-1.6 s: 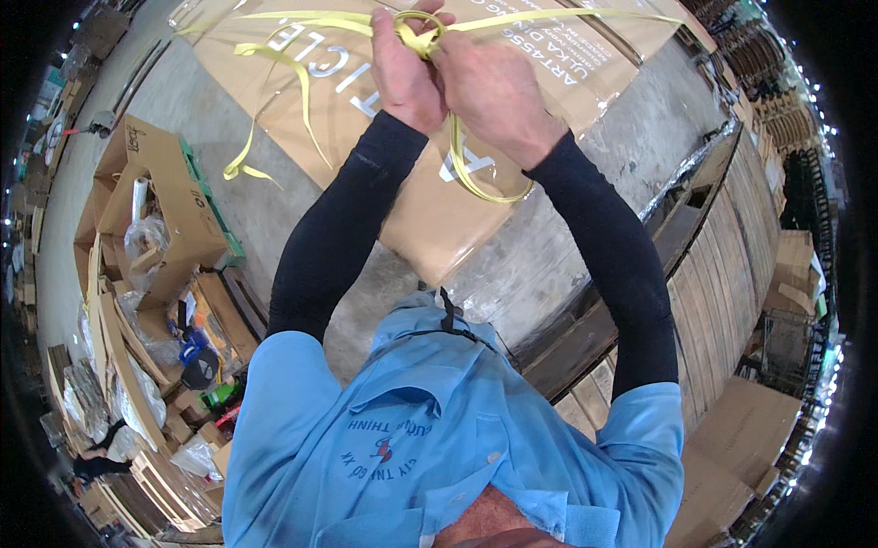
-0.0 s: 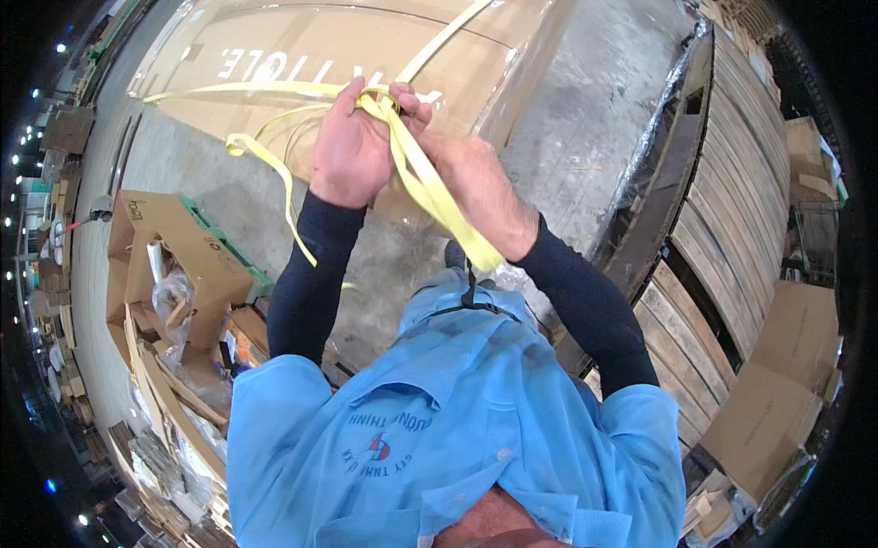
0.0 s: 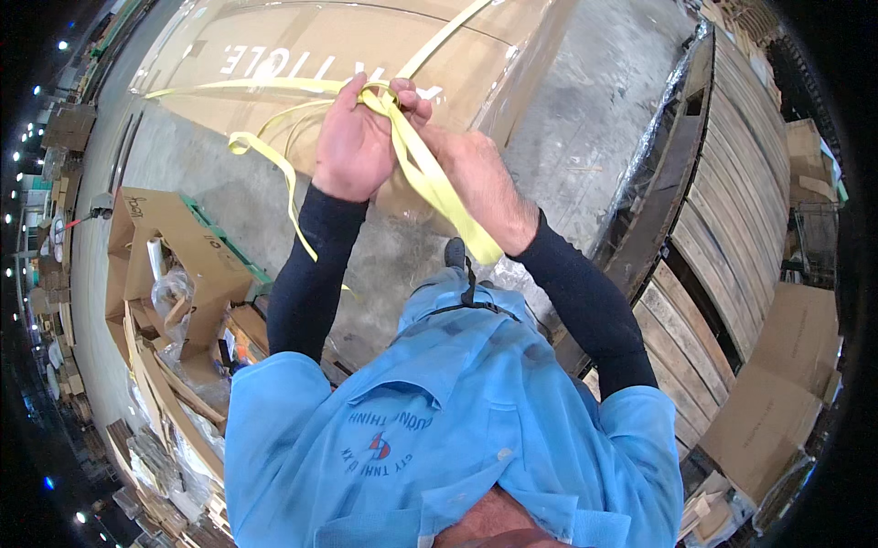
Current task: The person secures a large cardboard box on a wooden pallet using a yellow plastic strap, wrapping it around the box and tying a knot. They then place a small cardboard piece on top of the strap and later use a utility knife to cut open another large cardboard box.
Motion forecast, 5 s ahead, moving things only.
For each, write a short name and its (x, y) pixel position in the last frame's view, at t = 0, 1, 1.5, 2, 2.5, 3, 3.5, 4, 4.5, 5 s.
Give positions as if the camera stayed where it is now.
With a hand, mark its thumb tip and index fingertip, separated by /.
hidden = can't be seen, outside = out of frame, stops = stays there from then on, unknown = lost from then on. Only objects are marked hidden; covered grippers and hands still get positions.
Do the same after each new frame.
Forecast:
yellow plastic strap: (384, 103) (361, 60) (367, 82) (366, 70) (333, 60) (345, 91) (385, 151) (154, 320) stops
left hand: (365, 77)/(395, 83) (346, 73)/(379, 88) (366, 156)/(359, 127) (385, 171)/(355, 149) (386, 168)/(353, 151) (394, 193)/(376, 182) (281, 234)/(265, 216) (289, 144)/(295, 116) (302, 127)/(297, 125) (256, 73)/(248, 73)
right hand: (414, 158)/(414, 141) (422, 289)/(425, 254) (414, 340)/(421, 300) (440, 346)/(444, 307) (441, 339)/(442, 311) (449, 334)/(447, 310) (485, 333)/(481, 306) (615, 196)/(634, 157) (427, 60)/(428, 25) (510, 46)/(504, 17)

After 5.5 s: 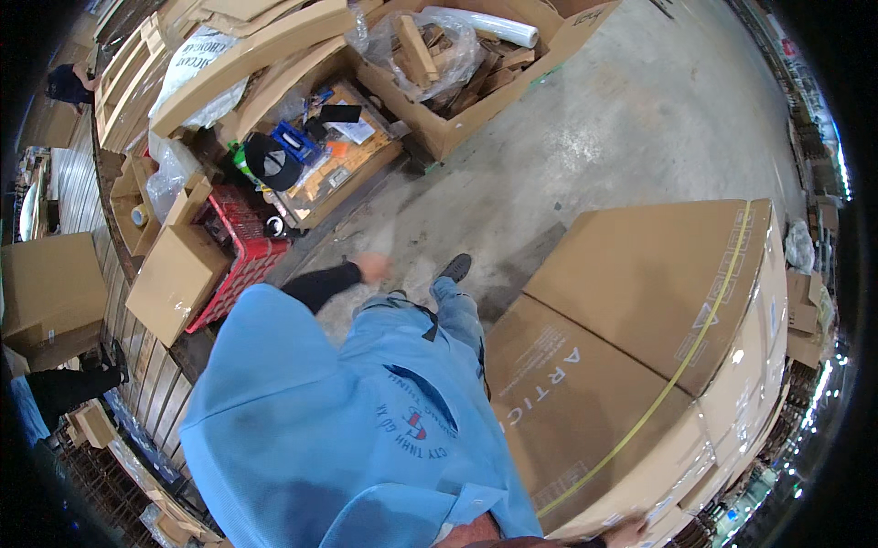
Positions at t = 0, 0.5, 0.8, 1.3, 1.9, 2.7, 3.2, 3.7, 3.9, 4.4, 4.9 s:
cardboard corner protector: (416, 51) (416, 51) (416, 51) (412, 57) (424, 56) (418, 84) (445, 84) (440, 58) (430, 42) (442, 59) (607, 261)
stack of cardboard corner protectors: hidden hidden hidden hidden hidden (421, 78) (423, 75) (457, 30) (446, 30) (465, 40) (513, 245)
left hand: (385, 276)/(386, 268) (403, 199)/(395, 203) (406, 170)/(400, 174) (396, 257)/(396, 266) (443, 59)/(428, 70) (396, 107)/(426, 81) (417, 100)/(452, 90) (416, 64)/(429, 63) (411, 45)/(423, 44) (414, 74)/(423, 64) (615, 268)/(555, 281)
right hand: (644, 516)/(645, 516) (679, 221)/(680, 208) (504, 112)/(501, 108) (409, 68)/(427, 57) (451, 76)/(444, 59) (420, 72)/(421, 73) (409, 71)/(416, 69) (485, 25)/(487, 26) (469, 26)/(468, 27) (506, 20)/(499, 27) (594, 164)/(553, 193)

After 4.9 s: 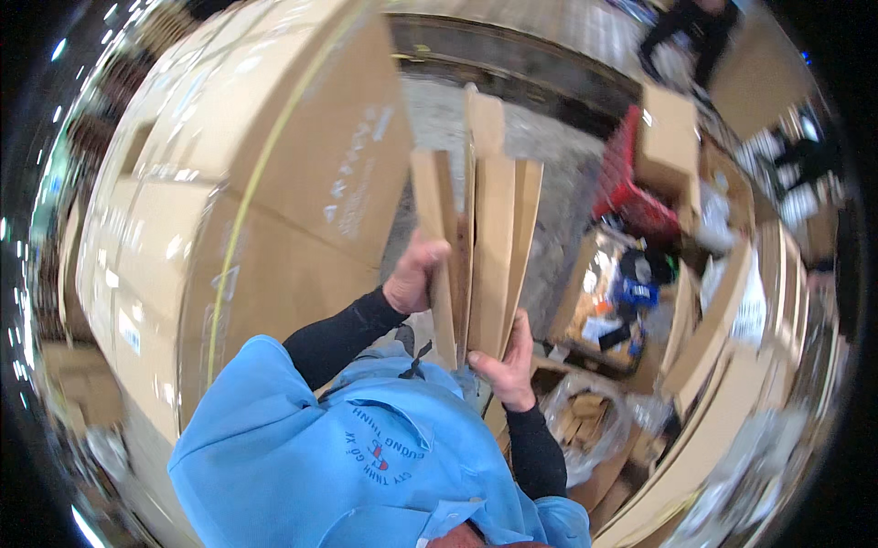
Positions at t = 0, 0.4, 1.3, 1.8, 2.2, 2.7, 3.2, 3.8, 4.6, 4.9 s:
yellow plastic strap: (244, 208) (244, 208) (257, 360) (237, 300) (242, 273) (262, 271) stops
cardboard corner protector: (439, 253) (106, 357) (89, 405) (100, 426) (105, 434) (124, 415) (149, 395) (173, 438) (167, 434) (167, 434)
stack of cardboard corner protectors: (499, 247) (172, 188) (159, 202) (159, 202) (159, 202) (159, 202) (159, 202) (159, 202) (158, 211) (144, 238)
left hand: (436, 246)/(466, 224) (124, 342)/(129, 314) (165, 387)/(175, 383) (180, 374)/(190, 369) (178, 360)/(186, 356) (165, 383)/(175, 377) (184, 366)/(193, 362) (206, 417)/(215, 409) (247, 464)/(256, 466) (225, 449)/(229, 450)
right hand: (471, 353)/(491, 305) (182, 251)/(180, 206) (53, 369)/(42, 329) (87, 400)/(65, 372) (99, 410)/(69, 383) (128, 389)/(103, 372) (139, 395)/(126, 387) (164, 421)/(146, 425) (139, 212)/(153, 171) (153, 246)/(130, 207)

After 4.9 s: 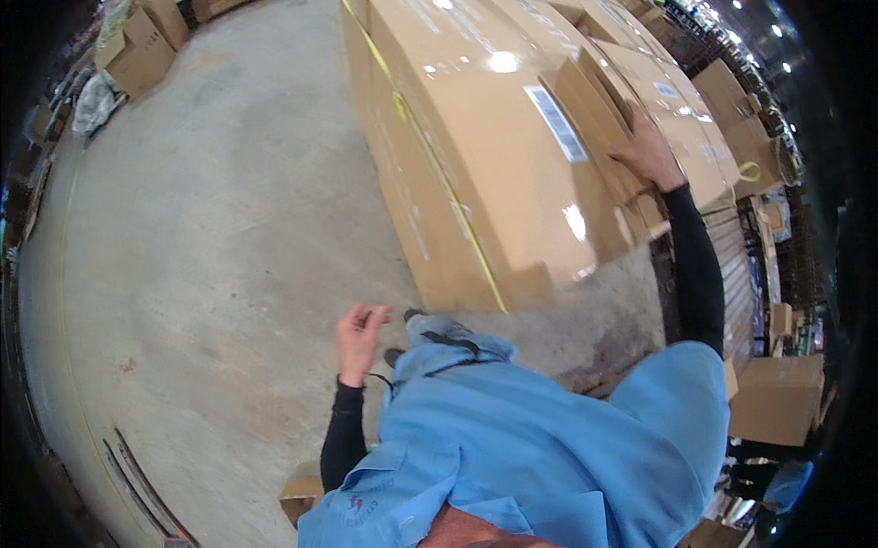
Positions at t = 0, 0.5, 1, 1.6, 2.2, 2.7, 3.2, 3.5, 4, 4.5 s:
yellow plastic strap: (446, 185) (446, 185) (446, 185) (446, 185) (406, 89) (363, 1) outside outside outside outside
stack of cardboard corner protectors: (604, 123) (554, 68) (460, 6) outside outside stops
left hand: (381, 309)/(381, 313) (250, 47)/outside outside outside outside (371, 3)/(371, 7) outside/(367, 3) outside outside outside
right hand: (615, 148)/(631, 105) (569, 98)/(576, 73) (468, 10)/outside outside outside (332, 29)/(336, 30) (334, 16)/(340, 20) (331, 14)/(337, 11) outside outside

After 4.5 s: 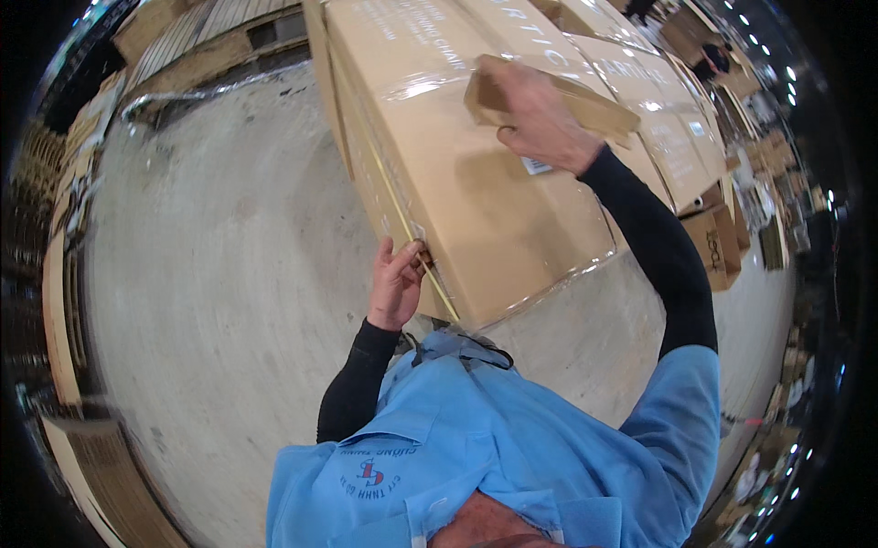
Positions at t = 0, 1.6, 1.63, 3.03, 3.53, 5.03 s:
yellow plastic strap: (418, 253) (417, 286) stops
stack of cardboard corner protectors: (576, 107) (576, 107) (576, 107) (539, 91) (485, 72) outside
cardboard corner protector: (528, 99) (465, 293) (465, 294) (495, 327) hidden hidden
left hand: (411, 246)/(395, 246) (393, 285)/(404, 282) (396, 291)/(408, 289) (335, 272)/(343, 267) (276, 112)/(285, 106) (342, 43)/(328, 41)
right hand: (498, 117)/(490, 61) (504, 327)/(493, 317) (506, 325)/(493, 313) (527, 96)/(547, 67) (483, 60)/(517, 61) (480, 5)/(501, 15)

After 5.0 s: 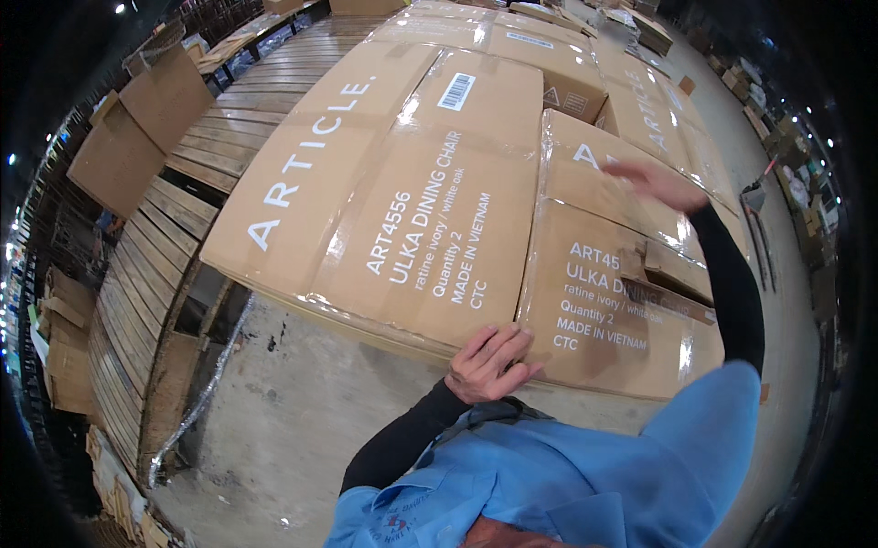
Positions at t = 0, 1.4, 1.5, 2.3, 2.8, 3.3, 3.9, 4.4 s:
yellow plastic strap: (370, 336) (288, 207) (294, 210) (339, 183) (320, 187) (331, 249) stops
cardboard corner protector: hidden (288, 56) (264, 87) (242, 134) (283, 144) (324, 164) (272, 245) (265, 255)
left hand: (533, 360)/(509, 369) (284, 203)/(287, 212) (291, 201)/(290, 210) (326, 188)/(339, 182) (315, 174)/(325, 165) (326, 166)/(342, 179) (269, 244)/(276, 260) (260, 259)/(259, 274)
right hand: (624, 195)/(604, 171) (245, 27)/outside (227, 64)/(268, 27) (238, 141)/(220, 89) (278, 141)/(277, 109) (277, 154)/(281, 130) (229, 249)/(226, 222) (207, 270)/(204, 220)

